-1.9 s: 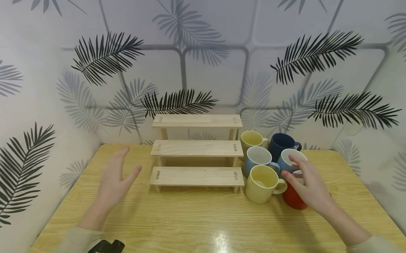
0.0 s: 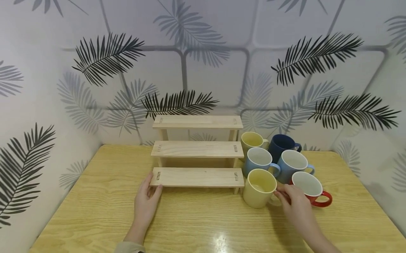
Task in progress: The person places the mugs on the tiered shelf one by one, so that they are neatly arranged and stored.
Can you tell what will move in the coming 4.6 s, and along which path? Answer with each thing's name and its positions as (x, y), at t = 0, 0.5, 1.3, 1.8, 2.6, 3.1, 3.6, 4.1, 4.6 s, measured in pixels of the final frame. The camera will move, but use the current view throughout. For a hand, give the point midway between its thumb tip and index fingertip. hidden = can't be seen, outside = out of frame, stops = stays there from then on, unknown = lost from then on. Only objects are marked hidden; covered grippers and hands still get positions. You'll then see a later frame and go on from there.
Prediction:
pale yellow mug: (259, 188) (260, 189) (259, 191) (256, 188) (217, 146) (186, 120) (167, 108) (159, 107) (165, 108)
right hand: (270, 188) (271, 188) (270, 184) (269, 177) (229, 133) (199, 108) (180, 97) (172, 96) (180, 99)

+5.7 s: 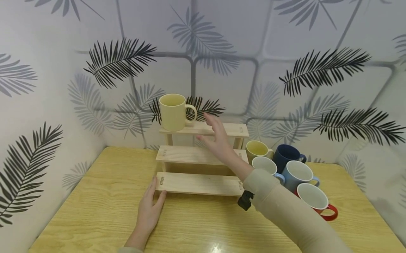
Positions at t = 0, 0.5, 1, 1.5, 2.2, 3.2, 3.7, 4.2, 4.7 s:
right hand: (202, 124) (212, 144) (227, 162) (250, 175) (281, 184) (313, 195) (314, 195) stops

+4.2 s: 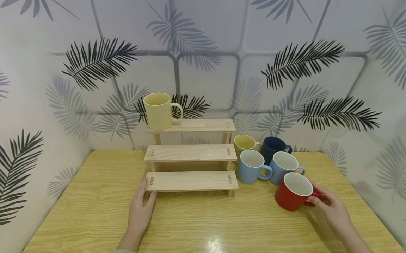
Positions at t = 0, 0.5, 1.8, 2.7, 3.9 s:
red mug: (294, 191) (293, 191) (281, 192) (250, 150) (219, 110)
right hand: (301, 183) (302, 185) (287, 182) (259, 139) (227, 101)

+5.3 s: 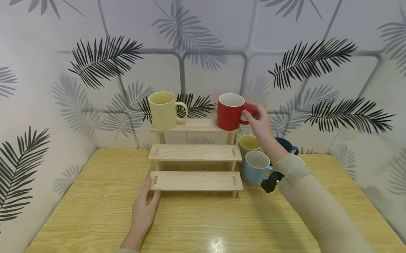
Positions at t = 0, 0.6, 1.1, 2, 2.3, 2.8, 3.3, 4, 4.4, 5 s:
light blue mug: (256, 168) (256, 168) (256, 168) (257, 168) (257, 168) (256, 169) (256, 169) (263, 173) (263, 166) (237, 159)
right hand: (243, 108) (256, 129) (263, 149) (265, 164) (264, 168) (264, 168) (264, 169) (273, 166) (275, 160) (251, 152)

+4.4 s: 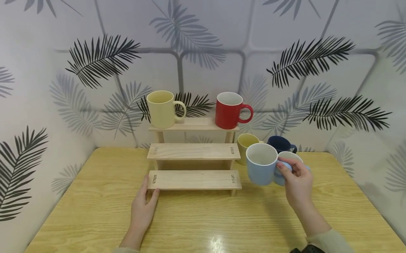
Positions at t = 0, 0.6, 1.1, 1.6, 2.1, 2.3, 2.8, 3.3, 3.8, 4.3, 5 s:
light blue mug: (261, 164) (236, 158) (201, 148) (171, 140) (157, 140) (155, 140) (159, 140) stops
right hand: (273, 158) (250, 151) (215, 140) (186, 132) (171, 130) (169, 131) (174, 133) (177, 136) (188, 141) (206, 153) (238, 162)

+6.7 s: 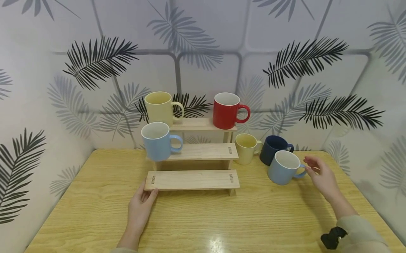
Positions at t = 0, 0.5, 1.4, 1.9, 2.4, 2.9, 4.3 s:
light blue mug: (284, 167) (284, 167) (281, 169) (275, 171) (271, 165) (255, 153) (230, 140)
right hand: (298, 159) (292, 162) (289, 168) (281, 163) (278, 158) (266, 147) (242, 135)

